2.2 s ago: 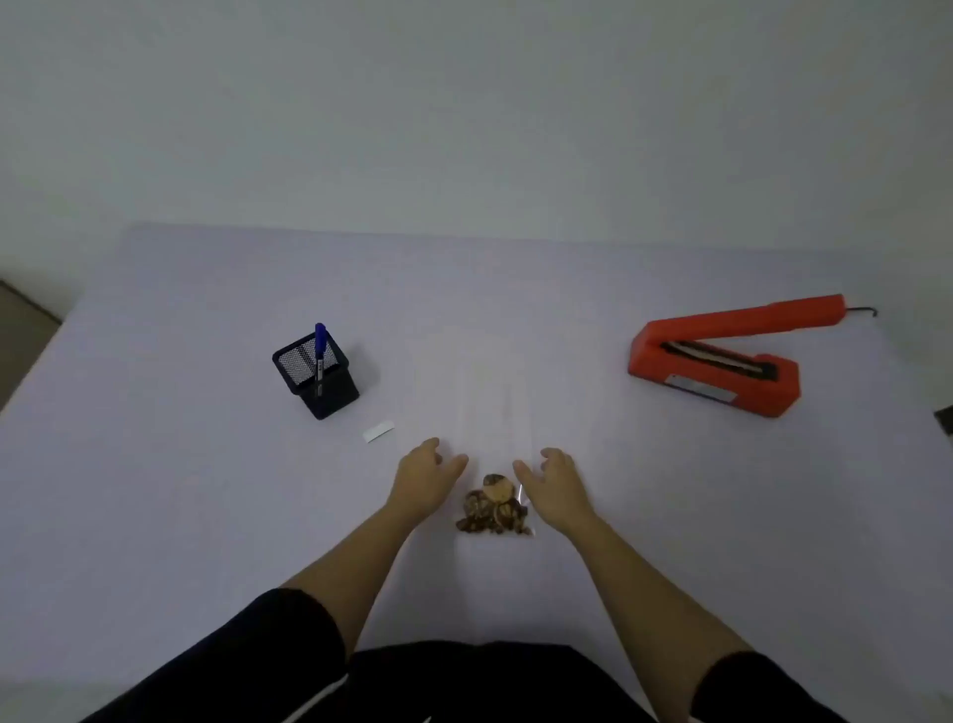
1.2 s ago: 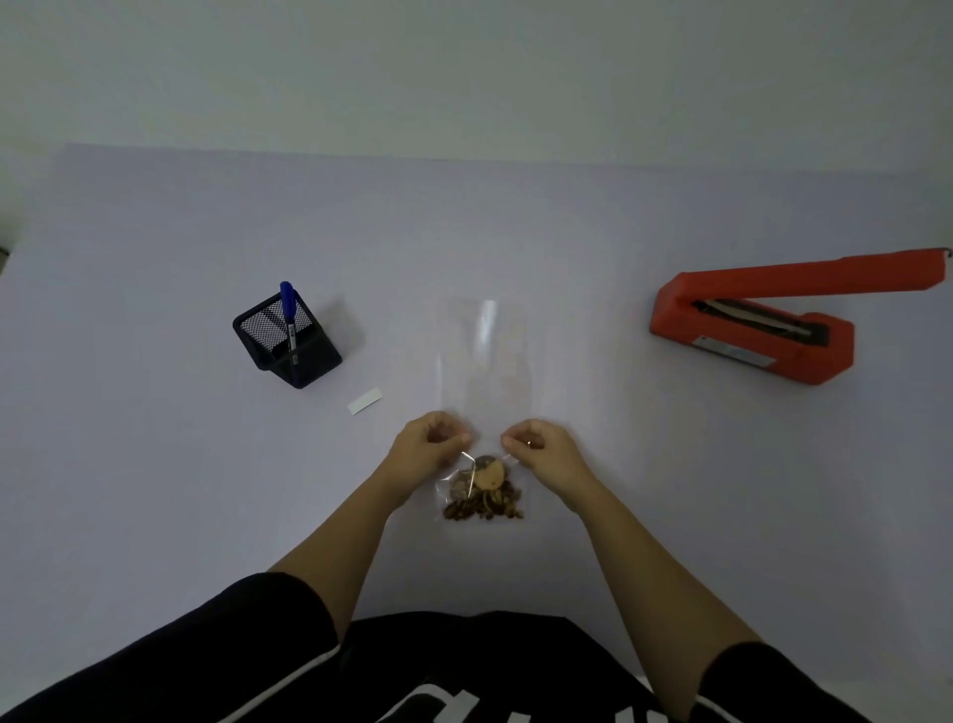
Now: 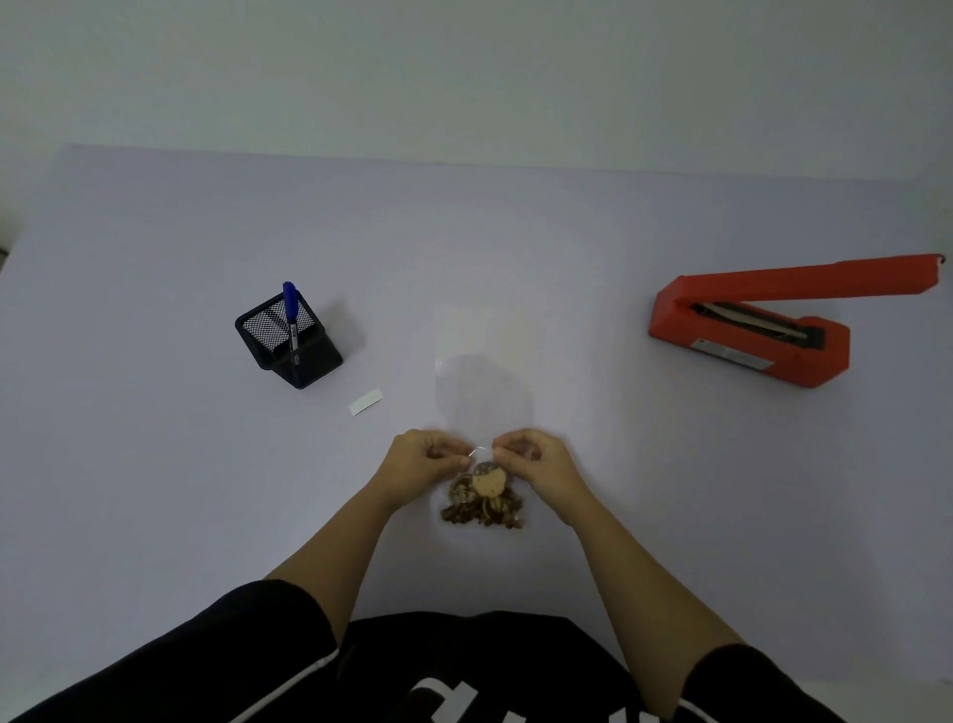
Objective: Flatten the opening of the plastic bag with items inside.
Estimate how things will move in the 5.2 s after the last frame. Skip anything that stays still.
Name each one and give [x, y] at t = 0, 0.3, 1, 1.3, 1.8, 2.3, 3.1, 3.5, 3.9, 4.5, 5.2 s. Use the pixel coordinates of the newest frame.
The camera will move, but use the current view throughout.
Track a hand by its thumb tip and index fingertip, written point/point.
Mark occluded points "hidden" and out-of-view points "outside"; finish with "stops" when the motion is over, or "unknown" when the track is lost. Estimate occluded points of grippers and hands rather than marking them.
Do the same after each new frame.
left hand: [469, 462]/[472, 449] [473, 462]/[473, 459] [465, 458]/[472, 455] [460, 459]/[465, 452] [467, 459]/[443, 416] [478, 448]/[468, 454] [458, 454]/[469, 431] [461, 456]/[470, 432] [468, 457]/[469, 385] [460, 399]/[471, 366] [457, 413]/[476, 400]
right hand: [492, 456]/[495, 444] [489, 463]/[497, 450] [501, 459]/[497, 450] [505, 462]/[503, 444] [510, 464]/[509, 451] [500, 443]/[507, 444] [514, 446]/[507, 419] [516, 454]/[501, 438] [513, 450]/[502, 392] [511, 419]/[504, 370] [515, 420]/[506, 394]

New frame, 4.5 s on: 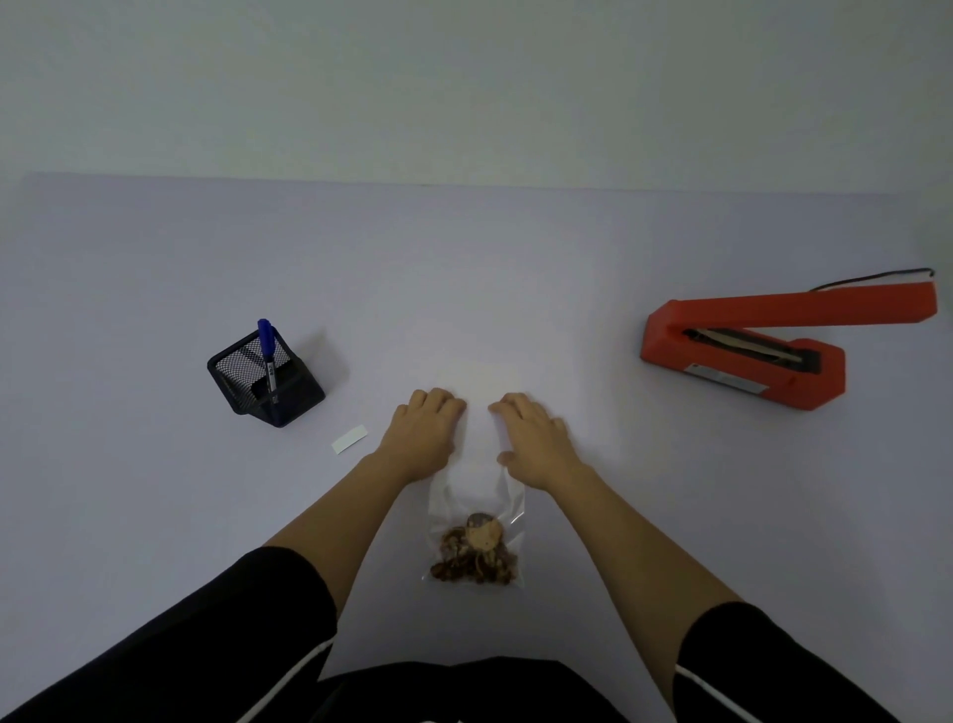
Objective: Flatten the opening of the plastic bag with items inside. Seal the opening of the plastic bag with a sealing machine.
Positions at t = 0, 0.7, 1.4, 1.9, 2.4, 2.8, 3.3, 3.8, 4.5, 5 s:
clear plastic bag of dried herbs: [476, 477] [479, 477] [478, 479] [479, 478] [479, 478] [480, 480] [481, 480] [481, 479] [483, 502] [576, 510]
left hand: [448, 433]/[459, 397] [444, 448]/[464, 433] [465, 478]/[473, 469] [475, 477]/[479, 416] [478, 481]/[478, 416] [477, 479]/[474, 385] [478, 479]/[439, 383] [473, 482]/[441, 414] [458, 499]/[465, 476] [553, 464]/[562, 467]
right hand: [501, 453]/[493, 401] [506, 454]/[496, 426] [492, 470]/[487, 464] [486, 472]/[490, 423] [487, 470]/[487, 423] [484, 472]/[491, 384] [488, 470]/[537, 376] [490, 475]/[506, 418] [524, 481]/[524, 463] [633, 486]/[635, 470]

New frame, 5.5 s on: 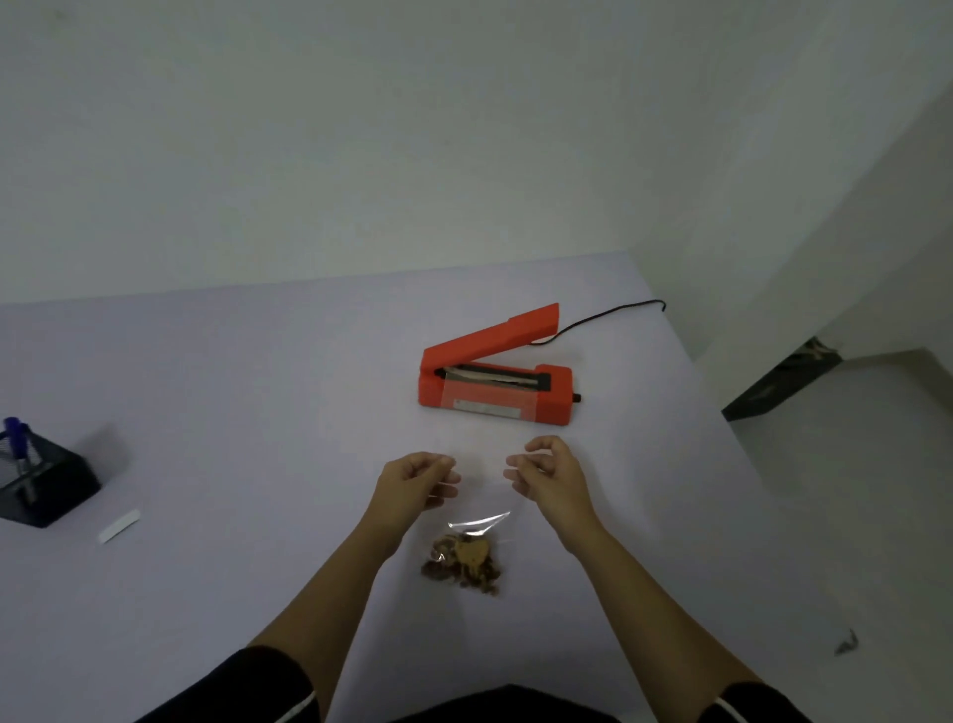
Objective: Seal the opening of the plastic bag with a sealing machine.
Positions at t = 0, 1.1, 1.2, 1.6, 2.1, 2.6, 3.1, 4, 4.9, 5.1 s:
clear plastic bag of dried herbs: [476, 489] [500, 458] [500, 458] [500, 458] [496, 459] [493, 458] stops
left hand: [446, 461]/[455, 467] [464, 428]/[472, 442] stops
right hand: [519, 458]/[524, 452] [538, 421]/[534, 426] [538, 421]/[534, 426] [540, 418]/[536, 428] [585, 264]/[573, 249] [549, 325]/[541, 303] [558, 362]/[550, 340] [547, 371]/[550, 347] [546, 368]/[548, 370] [545, 370]/[547, 370]

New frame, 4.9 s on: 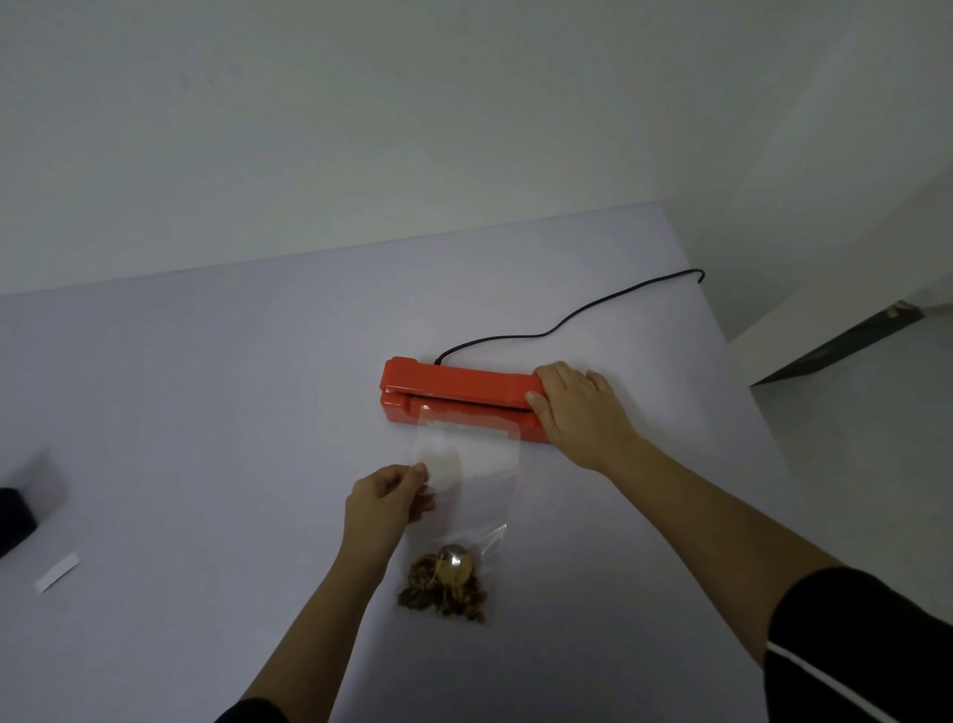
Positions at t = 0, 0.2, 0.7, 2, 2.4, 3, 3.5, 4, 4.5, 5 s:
clear plastic bag of dried herbs: [459, 508] [459, 509] [459, 508] [458, 500] [462, 496] [471, 482] [467, 478] [462, 478] stops
left hand: [420, 467]/[429, 479] [420, 466]/[430, 478] [420, 467]/[429, 477] [422, 463]/[410, 442] [434, 446]/[428, 387] [451, 413]/[446, 394] [447, 417]/[446, 401] [449, 413]/[447, 399] [435, 416]/[436, 394] [433, 412]/[438, 398]
right hand: [530, 389]/[539, 380] [531, 391]/[539, 380] [532, 390]/[539, 379] [501, 289]/[491, 300] [521, 415]/[519, 441] [511, 411]/[509, 418] [509, 409]/[505, 411] [488, 400]/[486, 397] [486, 402]/[485, 398] [472, 406]/[467, 396]

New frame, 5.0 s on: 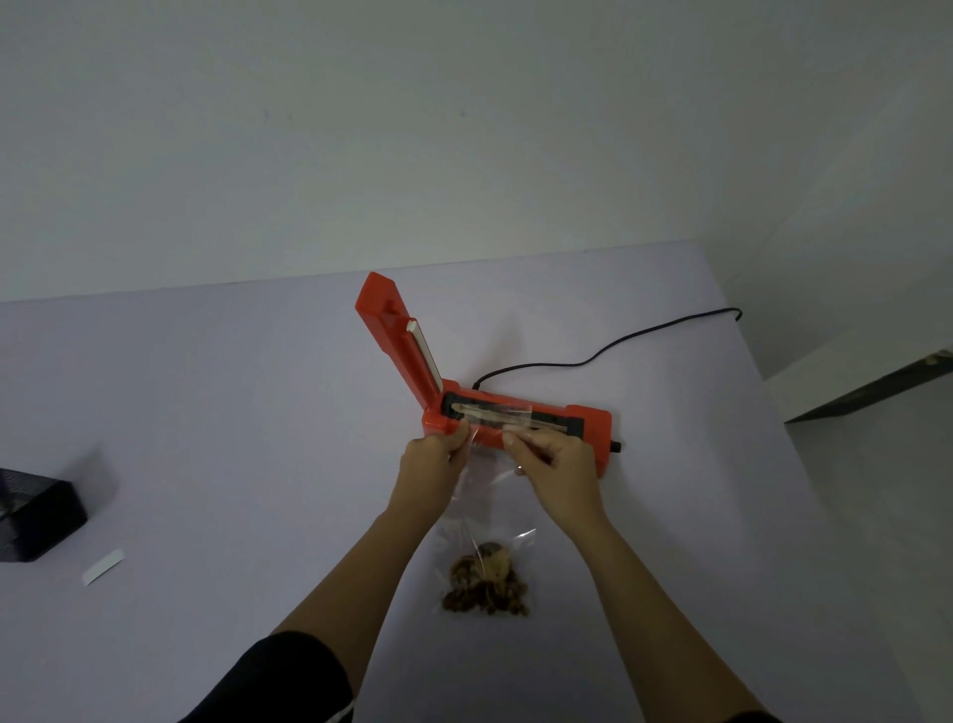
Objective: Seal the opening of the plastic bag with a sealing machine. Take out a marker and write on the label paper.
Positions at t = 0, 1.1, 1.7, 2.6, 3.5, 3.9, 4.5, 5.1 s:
clear plastic bag of dried herbs: [490, 510] [488, 506] [373, 586] [285, 589] [288, 574] stops
left hand: [466, 440]/[470, 425] [440, 448]/[452, 451] [286, 551]/[299, 552] [238, 508]/[241, 512] outside outside outside outside
right hand: [507, 438]/[501, 427] [516, 449]/[509, 438] [401, 575]/[393, 572] [323, 572]/[340, 550] outside outside outside outside

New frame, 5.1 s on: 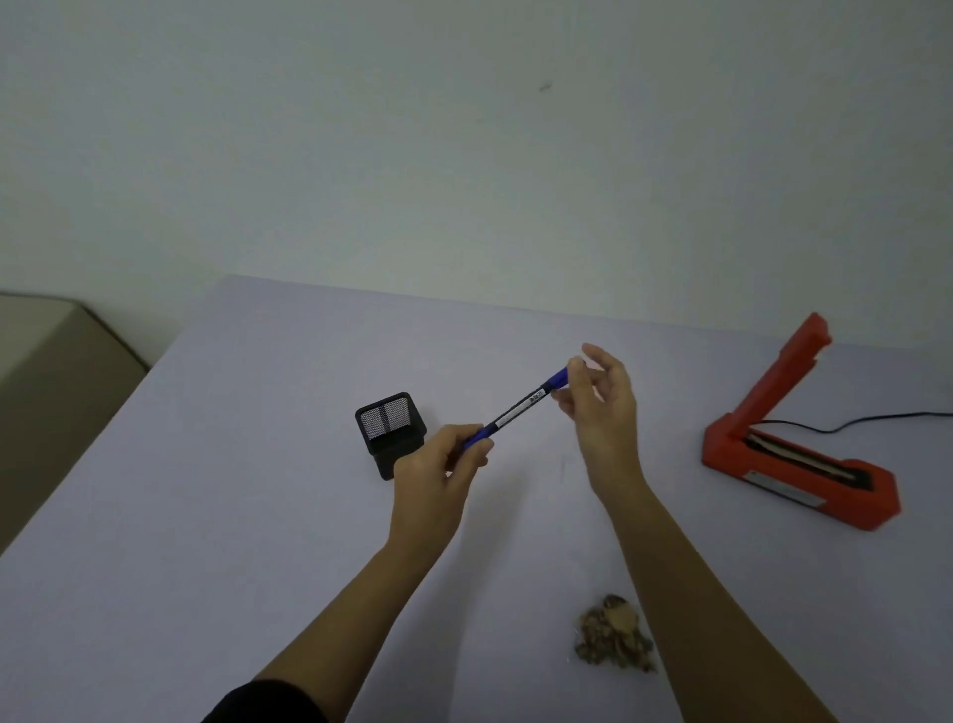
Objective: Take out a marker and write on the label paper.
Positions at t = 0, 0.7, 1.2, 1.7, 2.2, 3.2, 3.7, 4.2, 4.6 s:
blue marker: [521, 407] [632, 389] [529, 480] [480, 464] [478, 478] [474, 486] [472, 487] stops
small blue marker cap: hidden [459, 535] [353, 537] [355, 528] stops
left hand: [483, 442]/[487, 430] [443, 535]/[455, 530] [352, 539]/[356, 539] [396, 539]/[392, 539] [427, 521]/[421, 511] [431, 511]/[427, 515] [423, 509]/[422, 505] [431, 515]/[428, 515] [428, 514]/[426, 514]
right hand: [569, 363]/[572, 351] [621, 358]/[601, 399] [495, 467]/[493, 481] [445, 459]/[450, 474] [445, 461]/[449, 486] [439, 469]/[447, 492] stops

